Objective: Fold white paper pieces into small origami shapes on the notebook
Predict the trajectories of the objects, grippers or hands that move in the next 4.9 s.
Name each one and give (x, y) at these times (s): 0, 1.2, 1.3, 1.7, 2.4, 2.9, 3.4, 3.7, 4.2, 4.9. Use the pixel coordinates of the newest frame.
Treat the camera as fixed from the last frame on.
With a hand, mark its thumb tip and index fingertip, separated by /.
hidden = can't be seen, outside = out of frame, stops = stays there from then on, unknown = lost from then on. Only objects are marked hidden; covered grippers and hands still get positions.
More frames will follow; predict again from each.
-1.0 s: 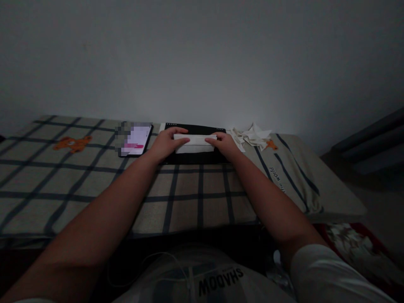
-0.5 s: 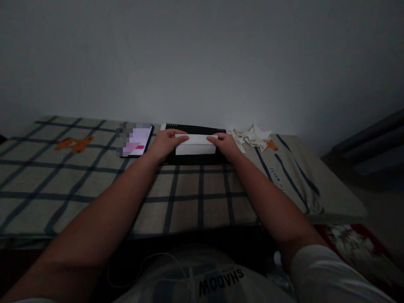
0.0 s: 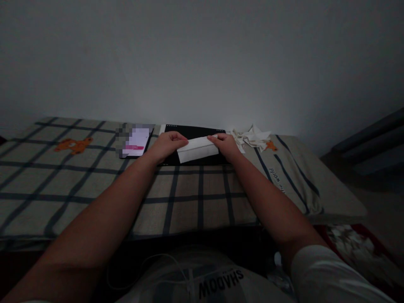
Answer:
white paper strip: (198, 150) (197, 155) (197, 155) (198, 146) (201, 147) (202, 149) (202, 151) (203, 153) (203, 155) (203, 158)
left hand: (189, 142)/(186, 142) (197, 150)/(194, 150) (197, 150)/(194, 151) (197, 142)/(193, 142) (200, 143)/(197, 144) (200, 145)/(198, 146) (199, 145)/(197, 146) (197, 144)/(196, 145) stops
right hand: (208, 137)/(208, 142) (205, 142)/(205, 144) (205, 142)/(205, 144) (208, 134)/(207, 135) (201, 139)/(203, 145) stops

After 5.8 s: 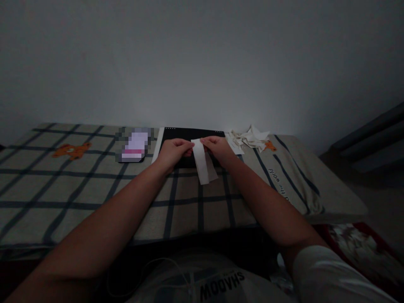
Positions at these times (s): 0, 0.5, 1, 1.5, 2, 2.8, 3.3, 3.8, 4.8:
white paper strip: (203, 162) (202, 154) (198, 153) (200, 151) (198, 145) (196, 141) (197, 139) (196, 136) (192, 130)
right hand: (200, 140)/(199, 145) (200, 142)/(201, 147) (199, 145)/(200, 151) (199, 145)/(200, 149) (199, 145)/(199, 147) (199, 145)/(199, 147) (199, 145)/(199, 147) (199, 146)/(199, 148) (198, 149)/(198, 150)

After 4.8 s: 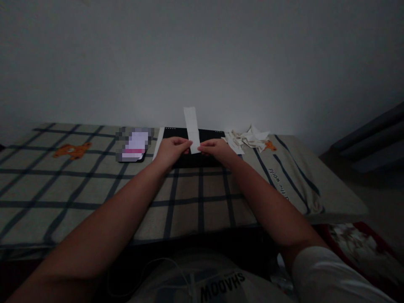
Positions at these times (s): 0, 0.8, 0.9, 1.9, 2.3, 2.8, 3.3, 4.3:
white paper strip: (192, 130) (186, 127) (186, 125) (183, 137) (191, 145) (193, 151) (193, 157) (195, 155)
left hand: (194, 143)/(191, 145) (186, 134)/(184, 139) (186, 134)/(184, 138) (182, 137)/(182, 132) (189, 143)/(190, 139) (191, 140)/(193, 141) (192, 142)/(190, 144) (189, 136)/(189, 139)
right hand: (198, 149)/(198, 150) (199, 145)/(200, 149) (199, 144)/(200, 149) (199, 152)/(195, 148) (202, 139)/(201, 140) (201, 144)/(201, 146) (199, 145)/(200, 149) (203, 141)/(203, 144)

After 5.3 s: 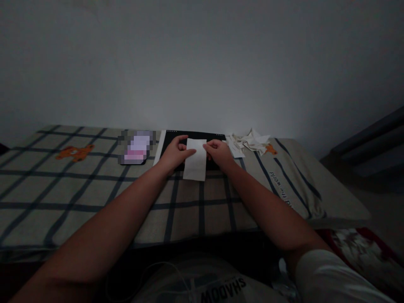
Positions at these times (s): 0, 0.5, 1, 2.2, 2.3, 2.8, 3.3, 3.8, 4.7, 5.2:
white paper strip: (196, 159) (197, 156) (201, 149) (195, 154) (196, 155) (196, 162) (201, 161) (202, 160) (192, 165) (195, 162)
left hand: (195, 151)/(189, 137) (197, 153)/(188, 138) (197, 154)/(194, 150) (188, 139)/(191, 143) (189, 138)/(189, 145) (196, 143)/(200, 146) (198, 144)/(201, 145) (198, 145)/(202, 146) (202, 151)/(196, 151) (197, 144)/(196, 146)
right hand: (203, 146)/(205, 148) (206, 143)/(208, 146) (212, 139)/(212, 142) (205, 142)/(207, 144) (204, 143)/(206, 145) (200, 147)/(202, 149) (199, 147)/(201, 144) (198, 147)/(201, 144) (199, 147)/(199, 152) (201, 145)/(200, 150)

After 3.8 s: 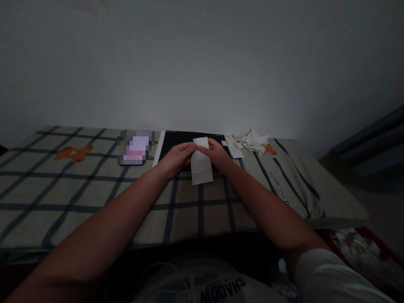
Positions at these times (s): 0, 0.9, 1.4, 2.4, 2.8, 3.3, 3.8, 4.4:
white paper strip: (201, 161) (191, 165) (194, 163) (196, 161) (189, 161) stops
left hand: (197, 145)/(201, 147) (201, 151)/(195, 151) (196, 145)/(196, 146) (195, 144)/(196, 145) (193, 142)/(194, 142) (193, 142)/(193, 143) (195, 143)/(193, 147) (196, 144)/(195, 146)
right hand: (198, 147)/(200, 145) (198, 147)/(198, 152) (200, 145)/(199, 150) (200, 146)/(199, 149) (199, 147)/(198, 151) (199, 148)/(197, 152) (198, 150)/(198, 154) (198, 149)/(202, 154)

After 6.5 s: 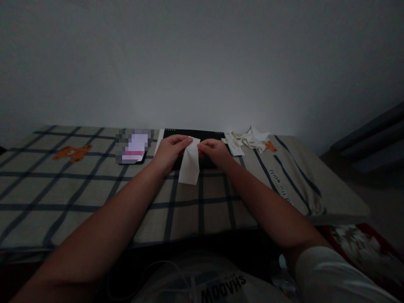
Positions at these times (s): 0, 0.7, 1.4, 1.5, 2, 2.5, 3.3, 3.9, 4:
white paper strip: (190, 160) (198, 161) (198, 161) (197, 157) (183, 138) (180, 134) (194, 150) (197, 151) (198, 151)
left hand: (192, 139)/(191, 140) (195, 144)/(194, 146) (196, 148)/(194, 149) (194, 144)/(192, 145) (174, 132)/(174, 134) (169, 132)/(167, 134) (190, 139)/(189, 140) (192, 141)/(192, 142) (193, 142)/(193, 143)
right hand: (198, 146)/(199, 151) (202, 144)/(204, 149) (201, 143)/(202, 148) (203, 140)/(202, 143) (195, 151)/(198, 147) stops

